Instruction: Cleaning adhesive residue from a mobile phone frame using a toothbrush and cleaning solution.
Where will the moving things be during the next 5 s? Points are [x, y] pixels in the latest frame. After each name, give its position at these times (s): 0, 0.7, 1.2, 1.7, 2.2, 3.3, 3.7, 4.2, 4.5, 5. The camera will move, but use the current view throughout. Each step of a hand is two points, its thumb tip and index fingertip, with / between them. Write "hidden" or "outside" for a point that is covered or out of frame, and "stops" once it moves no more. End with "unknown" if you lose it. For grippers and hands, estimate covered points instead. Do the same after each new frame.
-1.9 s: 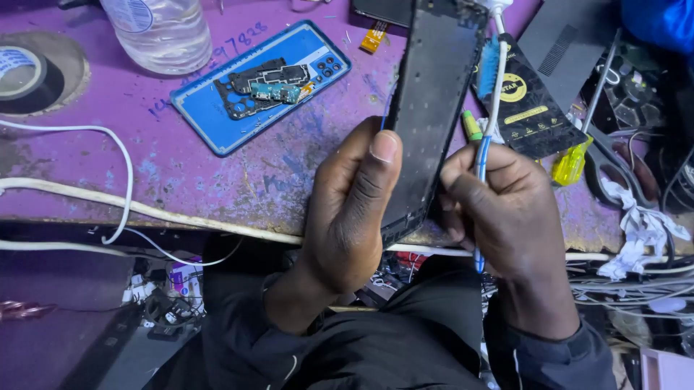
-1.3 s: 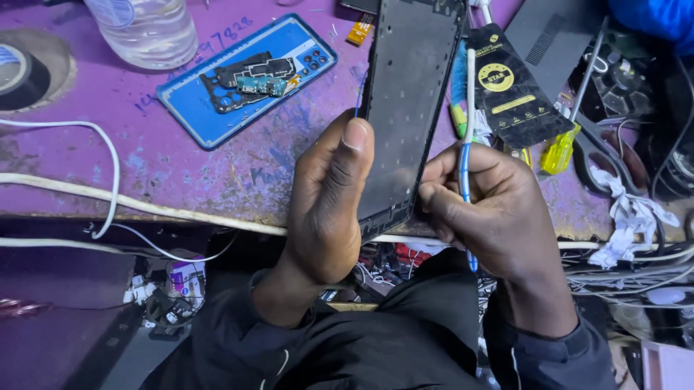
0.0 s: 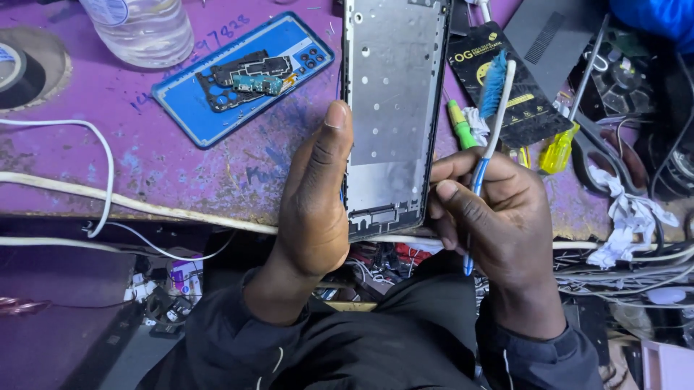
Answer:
black phone frame: [391, 110] [392, 109] [402, 105] [408, 115] [408, 104] [400, 97] [400, 95] [402, 95] [409, 92] [425, 88]
blue and white toothbrush: [483, 165] [464, 165] [462, 161] [468, 156] [480, 158] [493, 164] [493, 165] [497, 167] [504, 161] [500, 156]
left hand: [335, 121]/[372, 110] [339, 136]/[340, 183] [351, 130]/[412, 95] [362, 134]/[417, 98] [371, 125]/[433, 117] [347, 98]/[438, 102] [352, 101]/[433, 108] [357, 100]/[424, 100] [370, 102]/[419, 101] [384, 105]/[422, 111]
right hand: [442, 182]/[433, 177] [419, 189]/[424, 167] [429, 161]/[430, 178] [425, 162]/[434, 171] [441, 154]/[447, 168] [444, 188]/[439, 154] [445, 198]/[442, 153] [453, 175]/[442, 156] [444, 156]/[444, 154] [446, 151]/[446, 159]

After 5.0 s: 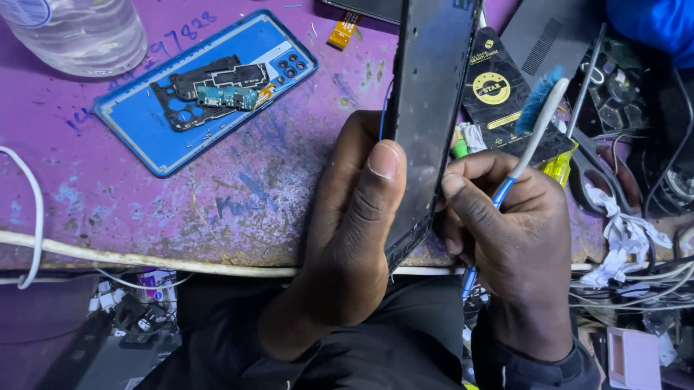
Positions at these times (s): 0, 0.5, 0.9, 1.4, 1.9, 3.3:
black phone frame: [428, 114] [440, 118] [432, 121] [442, 120] [453, 124] [484, 132]
blue and white toothbrush: [506, 186] [505, 183] [508, 184] [508, 183] [508, 181] [502, 173]
left hand: [388, 150]/[429, 149] [401, 156]/[434, 165] [395, 150]/[406, 185] [407, 153]/[443, 156] [418, 165]/[453, 169] [493, 215]/[460, 146]
right hand: [446, 178]/[445, 186] [460, 164]/[456, 198] [470, 161]/[456, 197] [460, 165]/[453, 210] [471, 158]/[465, 213] [470, 164]/[477, 182]

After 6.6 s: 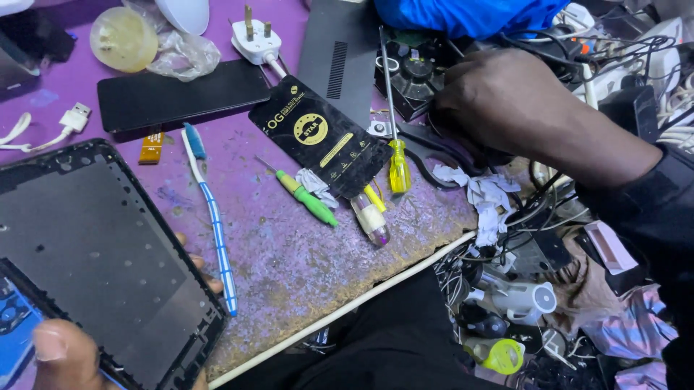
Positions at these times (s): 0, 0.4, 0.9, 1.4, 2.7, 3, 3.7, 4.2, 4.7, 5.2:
black phone frame: [103, 265] [109, 267] [112, 262] [119, 263] [127, 259] [130, 253] [129, 256] [127, 260] [129, 262] [108, 269]
thin green wire: hidden hidden hidden hidden hidden hidden hidden [375, 276] [362, 270] hidden
left hand: outside/[132, 307] [63, 313]/[132, 219] [85, 303]/[148, 218] [75, 314]/[145, 229] [78, 309]/[93, 233] [74, 311]/[100, 233] [74, 312]/[109, 231] [73, 311]/[138, 234] [79, 308]/[152, 254] [48, 322]/[127, 234]
right hand: [444, 104]/[443, 113] [442, 105]/[436, 108] [436, 111]/[441, 116] [458, 121]/[452, 103] [405, 256]/[413, 247] unknown

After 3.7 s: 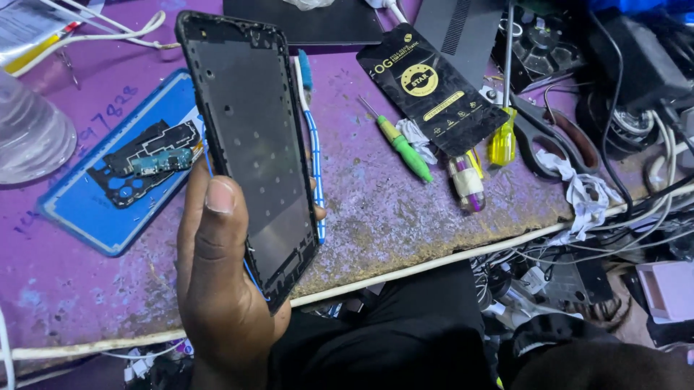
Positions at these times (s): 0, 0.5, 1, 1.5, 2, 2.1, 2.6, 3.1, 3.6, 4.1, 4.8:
black phone frame: [257, 157] [264, 157] [265, 158] [249, 159] [236, 164] [232, 164] [232, 174] [271, 168] [291, 156] [318, 161] [293, 158]
small green screwdriver: [401, 145] [401, 145] [401, 145] [401, 145] [401, 145] [398, 142] [461, 158] [468, 189] [476, 221] [485, 231] [472, 261]
thin green wire: hidden [496, 232] [475, 225] hidden hidden hidden hidden hidden hidden hidden hidden
small crumpled white tissue: [416, 140] [416, 140] [416, 140] [416, 140] [416, 140] [416, 140] [434, 160] [426, 205] stops
left hand: [220, 189]/[232, 133] [224, 187]/[267, 138] [227, 187]/[276, 161] [207, 189]/[259, 135] [185, 186]/[247, 140] [185, 186]/[248, 139] [169, 188]/[259, 145] [237, 187]/[296, 168] [256, 169]/[313, 154] [287, 172]/[337, 149] [237, 175]/[319, 135]
right hand: [646, 366]/[591, 373] [412, 224]/[402, 218] [387, 219]/[380, 217] [523, 116]/[528, 94] [468, 157]/[471, 125] [405, 172]/[404, 133] [475, 108]/[445, 87] [587, 101]/[572, 70] [420, 212]/[430, 186] [420, 212]/[439, 199] [402, 226]/[422, 224]

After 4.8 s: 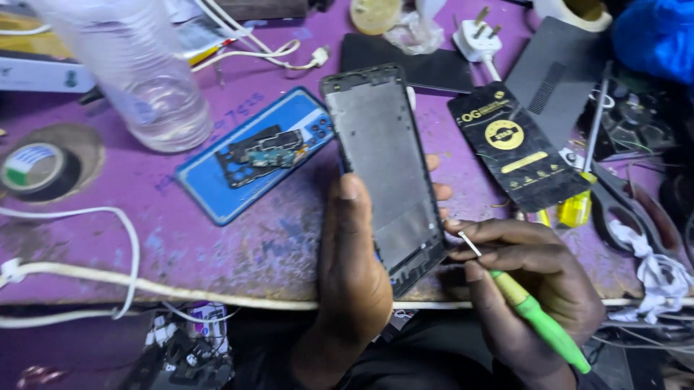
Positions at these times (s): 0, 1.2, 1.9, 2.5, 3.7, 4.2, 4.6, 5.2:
black phone frame: [388, 179] [372, 179] [376, 177] [385, 178] [388, 179] [384, 177] [384, 176] [398, 175]
small green screwdriver: [529, 311] [519, 306] [516, 307] [517, 307] [528, 188] [494, 199] stops
left hand: [347, 183]/[415, 164] [332, 200]/[418, 164] [349, 202]/[422, 169] [369, 210]/[424, 178] [343, 192]/[424, 164] [345, 192]/[432, 174] [351, 192]/[428, 174] [373, 199]/[415, 165]
right hand: [470, 260]/[491, 262] [459, 257]/[474, 266] [459, 257]/[475, 264] [461, 254]/[477, 262] [486, 188]/[495, 158] [471, 256]/[465, 242] [465, 260]/[453, 253] [453, 247]/[445, 259]

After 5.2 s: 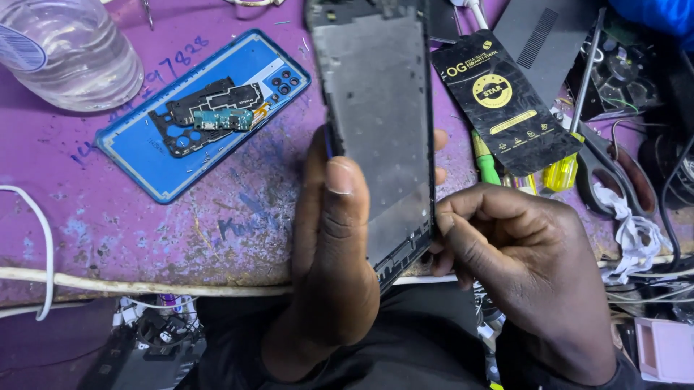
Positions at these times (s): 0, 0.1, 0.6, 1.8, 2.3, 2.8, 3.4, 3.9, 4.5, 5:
black phone frame: [377, 135] [380, 134] [382, 138] [398, 141] [399, 144] [374, 143] [371, 143] [390, 148] [444, 153] [441, 151]
left hand: [349, 165]/[399, 122] [347, 167]/[402, 127] [346, 167]/[401, 128] [361, 173]/[420, 147] [356, 179]/[409, 145] [330, 170]/[390, 123] [330, 171]/[400, 129] [360, 196]/[383, 148] [434, 251]/[434, 148] [434, 251]/[431, 144]
right hand: [438, 218]/[429, 231] [438, 213]/[429, 234] [438, 230]/[432, 236] [438, 220]/[433, 242] [436, 237]/[434, 238] [435, 260]/[434, 241] [448, 251]/[436, 234] [438, 240]/[439, 250] [421, 242]/[449, 259] [422, 239]/[448, 250]

